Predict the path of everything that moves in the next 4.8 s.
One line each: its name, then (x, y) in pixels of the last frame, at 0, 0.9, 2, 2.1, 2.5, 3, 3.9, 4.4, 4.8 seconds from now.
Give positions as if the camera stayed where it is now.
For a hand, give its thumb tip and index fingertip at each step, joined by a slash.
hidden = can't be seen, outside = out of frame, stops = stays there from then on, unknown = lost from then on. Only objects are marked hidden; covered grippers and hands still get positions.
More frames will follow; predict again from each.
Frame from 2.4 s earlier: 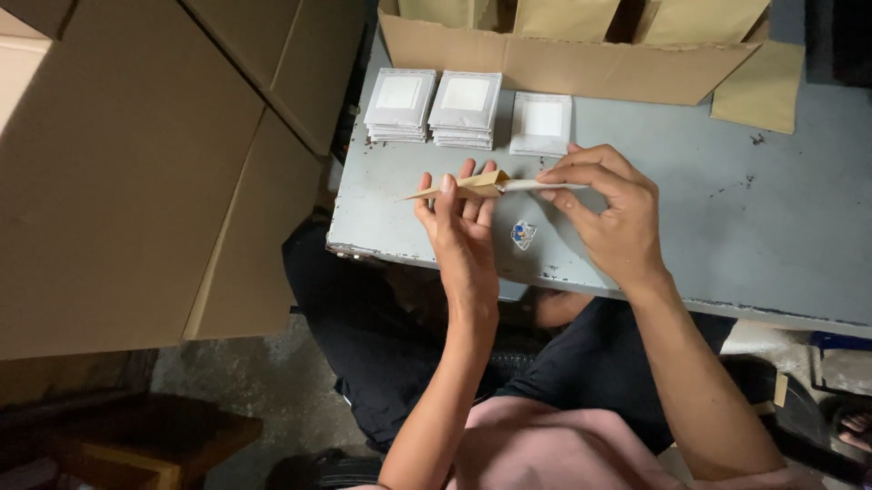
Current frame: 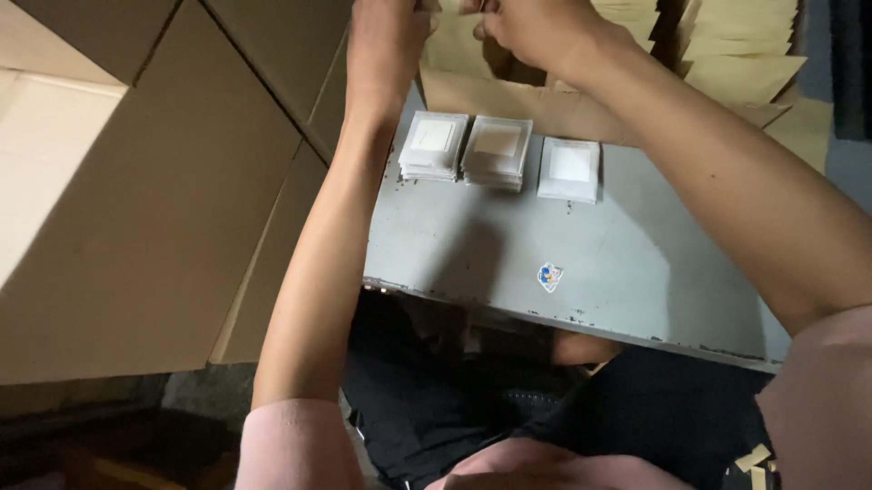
brown paper envelope: (798, 133) (798, 133) (800, 134) (797, 137) (697, 185) (562, 230) (545, 257) (566, 239) (558, 231)
left hand: (427, 40)/(409, 14) (471, 71)/(483, 59) (533, 234)/(532, 236) (530, 234)/(530, 235) (537, 239)/(528, 213) (538, 238)/(531, 230) (543, 254)/(517, 197) (527, 248)/(525, 243) (523, 233)/(520, 241)

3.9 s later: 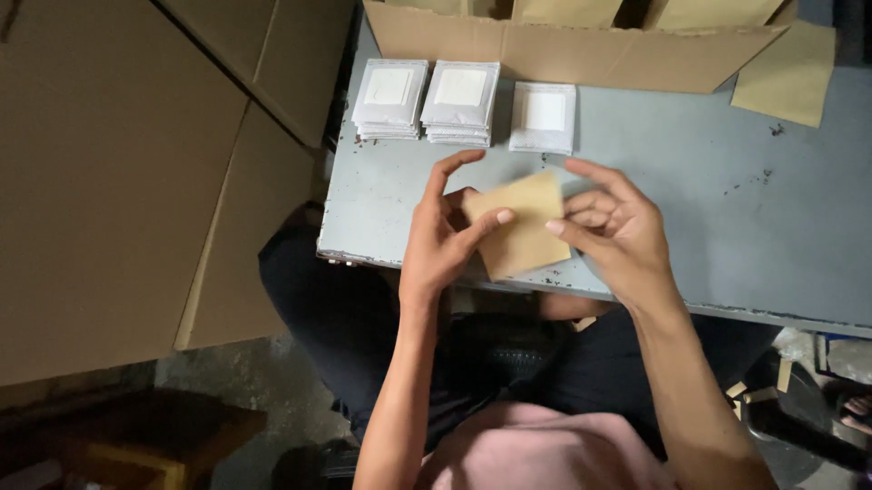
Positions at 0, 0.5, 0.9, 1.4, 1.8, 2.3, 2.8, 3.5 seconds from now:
brown paper envelope: (518, 225) (540, 202) (531, 193) (531, 197) (528, 216) (527, 213) (535, 207) (530, 182)
left hand: (514, 222)/(483, 158) (498, 214)/(496, 210) (492, 198)/(490, 207) (493, 197)/(488, 209) (515, 223)/(494, 213) (516, 225)/(497, 210) (480, 198)/(489, 201) (508, 202)/(458, 151)
right hand: (549, 229)/(574, 162) (583, 195)/(583, 198) (576, 201)/(596, 173) (565, 212)/(588, 191) (556, 216)/(579, 211) (564, 218)/(568, 215) (582, 200)/(571, 210) (546, 242)/(551, 208)

